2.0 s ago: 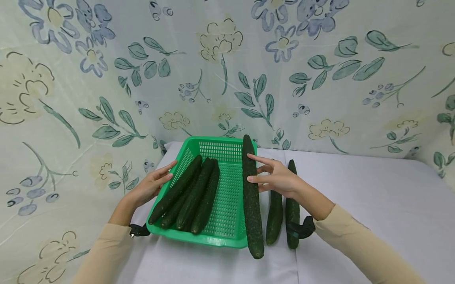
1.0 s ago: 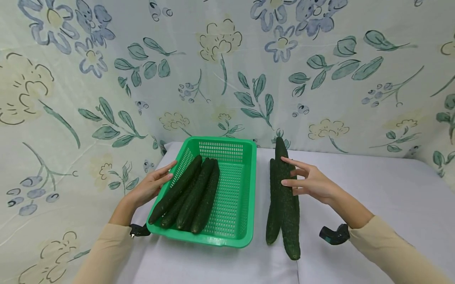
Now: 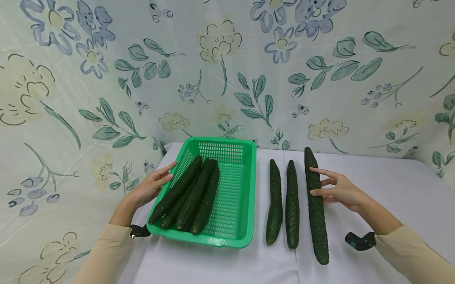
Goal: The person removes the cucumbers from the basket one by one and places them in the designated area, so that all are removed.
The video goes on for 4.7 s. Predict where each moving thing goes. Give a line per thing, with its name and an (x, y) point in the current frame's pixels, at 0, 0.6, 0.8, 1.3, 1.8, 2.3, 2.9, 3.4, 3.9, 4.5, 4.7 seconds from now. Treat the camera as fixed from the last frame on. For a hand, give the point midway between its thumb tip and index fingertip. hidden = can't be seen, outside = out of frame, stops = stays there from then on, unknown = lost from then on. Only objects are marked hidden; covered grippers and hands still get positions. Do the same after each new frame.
right hand: (316, 180) (319, 184) (318, 184) (313, 185) (311, 185) (310, 185) (311, 183) (310, 167) (294, 152) (257, 143) (245, 143)

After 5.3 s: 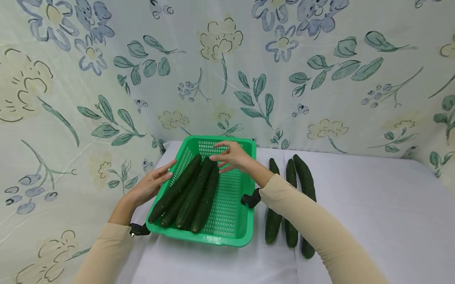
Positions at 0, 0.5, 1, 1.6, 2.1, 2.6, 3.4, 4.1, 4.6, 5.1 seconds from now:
straight dark green cucumber: (195, 192) (195, 192) (195, 192) (194, 193) (196, 194) (197, 192) (199, 185) (217, 174) (233, 173) (250, 181)
right hand: (215, 152) (204, 162) (201, 170) (199, 174) (201, 173) (203, 169) (207, 158) (225, 147) (240, 145) (256, 152)

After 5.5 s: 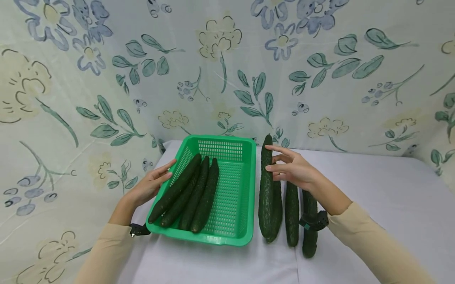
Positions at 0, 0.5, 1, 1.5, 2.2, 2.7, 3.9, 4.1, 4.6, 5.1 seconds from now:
straight dark green cucumber: (267, 186) (296, 187) (319, 189) (336, 198) (339, 206) (338, 205) (338, 206) (340, 206) (334, 204) (334, 204)
right hand: (271, 156) (293, 160) (317, 165) (331, 171) (331, 179) (328, 182) (328, 183) (329, 182) (332, 168) (311, 151)

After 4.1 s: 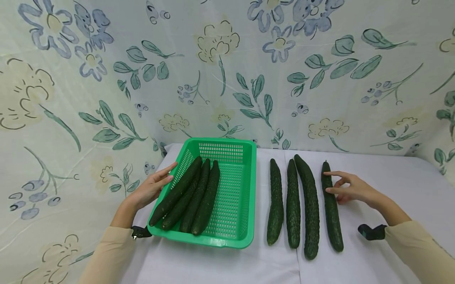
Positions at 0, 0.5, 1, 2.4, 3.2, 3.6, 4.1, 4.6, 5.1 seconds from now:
right hand: (330, 182) (333, 168) (310, 152) (236, 141) (216, 160) (211, 170) (211, 174) (211, 179) (210, 181)

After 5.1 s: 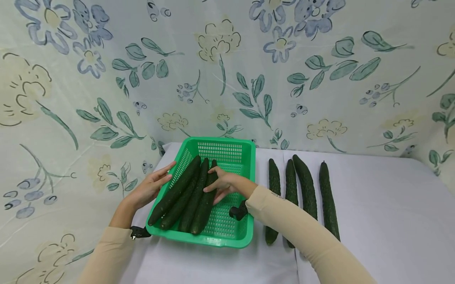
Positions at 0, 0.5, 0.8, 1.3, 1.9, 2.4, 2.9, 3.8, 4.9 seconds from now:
thick dark green cucumber: (208, 197) (208, 197) (207, 197) (208, 197) (212, 187) (229, 179) (247, 177) (289, 183) (328, 193)
right hand: (209, 181) (209, 180) (209, 178) (209, 175) (213, 163) (229, 153) (248, 150) (288, 151) (329, 165)

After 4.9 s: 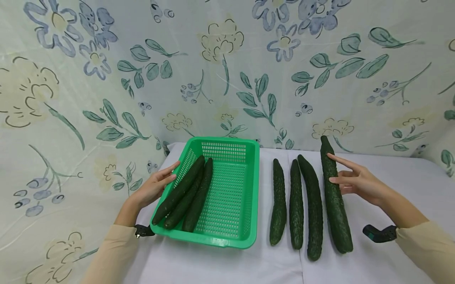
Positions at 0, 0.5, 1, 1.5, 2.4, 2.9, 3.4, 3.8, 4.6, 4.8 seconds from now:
thick dark green cucumber: (333, 194) (350, 202) (357, 208) (359, 210) (357, 209) (357, 210) stops
right hand: (335, 165) (351, 173) (356, 180) (358, 182) (353, 187) (356, 185) (358, 173) (346, 163) (302, 148) (293, 146)

